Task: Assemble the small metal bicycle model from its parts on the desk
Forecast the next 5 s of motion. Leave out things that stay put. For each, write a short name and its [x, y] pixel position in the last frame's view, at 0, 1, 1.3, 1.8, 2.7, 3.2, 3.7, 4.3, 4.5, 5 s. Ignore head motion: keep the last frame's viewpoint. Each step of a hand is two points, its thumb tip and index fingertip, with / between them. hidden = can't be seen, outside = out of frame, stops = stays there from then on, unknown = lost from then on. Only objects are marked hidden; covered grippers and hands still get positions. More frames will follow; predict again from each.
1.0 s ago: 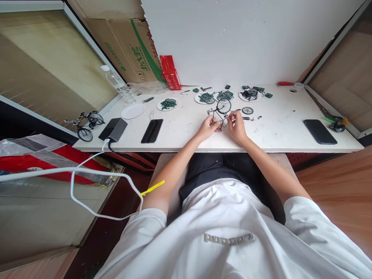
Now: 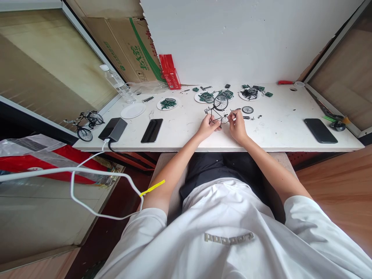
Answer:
tiny screwdriver: [232, 119] [230, 119] [229, 120] [225, 117] [224, 119] stops
right hand: [229, 116]/[232, 119] [226, 117]/[230, 119] [225, 118]/[229, 120] [226, 117]/[227, 122] [222, 119]/[225, 123] stops

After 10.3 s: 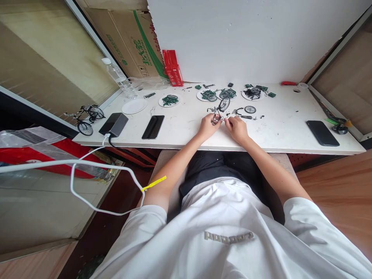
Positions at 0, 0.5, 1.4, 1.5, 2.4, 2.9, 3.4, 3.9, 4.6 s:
tiny screwdriver: [226, 120] [226, 121] [225, 120] [225, 120] [225, 121] [226, 120] [229, 120] [230, 120] [244, 112]
right hand: [225, 119]/[228, 127] [224, 121]/[226, 122] [224, 120]/[226, 122] [224, 121]/[226, 121] [224, 121]/[226, 122] [224, 119]/[226, 123] [226, 117]/[228, 122] [227, 117]/[228, 122] [239, 110]/[241, 113]

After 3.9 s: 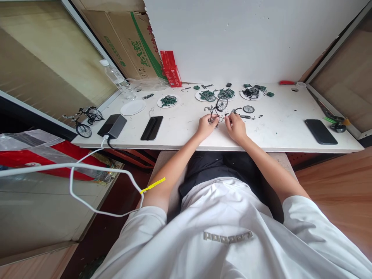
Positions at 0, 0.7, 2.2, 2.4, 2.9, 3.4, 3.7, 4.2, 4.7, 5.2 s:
tiny screwdriver: [229, 120] [242, 112] [241, 116] [242, 115] [245, 114] [241, 117] stops
right hand: [225, 117]/[227, 122] [238, 110]/[240, 113] [239, 116]/[239, 116] [240, 115]/[239, 116] [243, 114]/[242, 116] [239, 117]/[238, 117] [240, 116]/[238, 114] [240, 116]/[239, 116] [238, 118]/[237, 116] [237, 118]/[235, 118]

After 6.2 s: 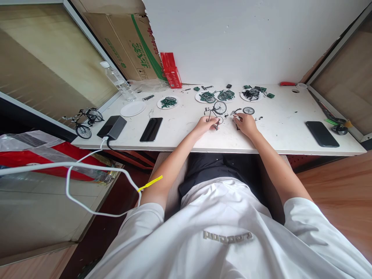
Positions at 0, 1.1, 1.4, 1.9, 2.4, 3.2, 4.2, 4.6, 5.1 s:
tiny screwdriver: [238, 117] [243, 115] [258, 109] [262, 116] [258, 115] [228, 120] stops
right hand: [235, 119]/[234, 116] [241, 115]/[238, 113] [255, 111]/[252, 109] [255, 123]/[258, 120] [253, 117]/[255, 117] [222, 120]/[224, 123] [221, 120]/[224, 124] [223, 118]/[226, 119] [223, 118]/[226, 121]

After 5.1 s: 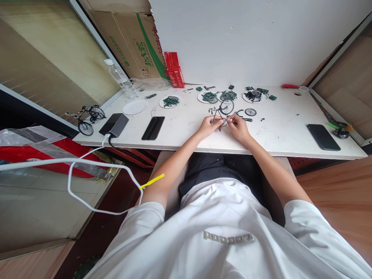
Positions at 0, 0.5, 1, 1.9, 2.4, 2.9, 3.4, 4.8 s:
partly assembled model bicycle: [221, 113] [221, 113] [221, 113] [220, 112] [219, 112] [219, 112] [215, 109] [214, 108]
tiny screwdriver: [230, 120] [230, 120] [229, 120] [229, 119] [228, 121] [228, 122] [233, 115] [256, 117]
left hand: [226, 120]/[223, 121] [226, 120]/[224, 120] [223, 114]/[223, 120] [224, 118]/[224, 118] [223, 118]/[224, 118] [223, 118]/[223, 117] [220, 117]/[221, 113] [219, 116]/[220, 113]
right hand: [226, 119]/[228, 122] [225, 120]/[226, 122] [224, 120]/[225, 122] [226, 119]/[227, 123] [224, 120]/[226, 125] [223, 121]/[227, 128] [233, 113]/[232, 117] [247, 118]/[252, 119]

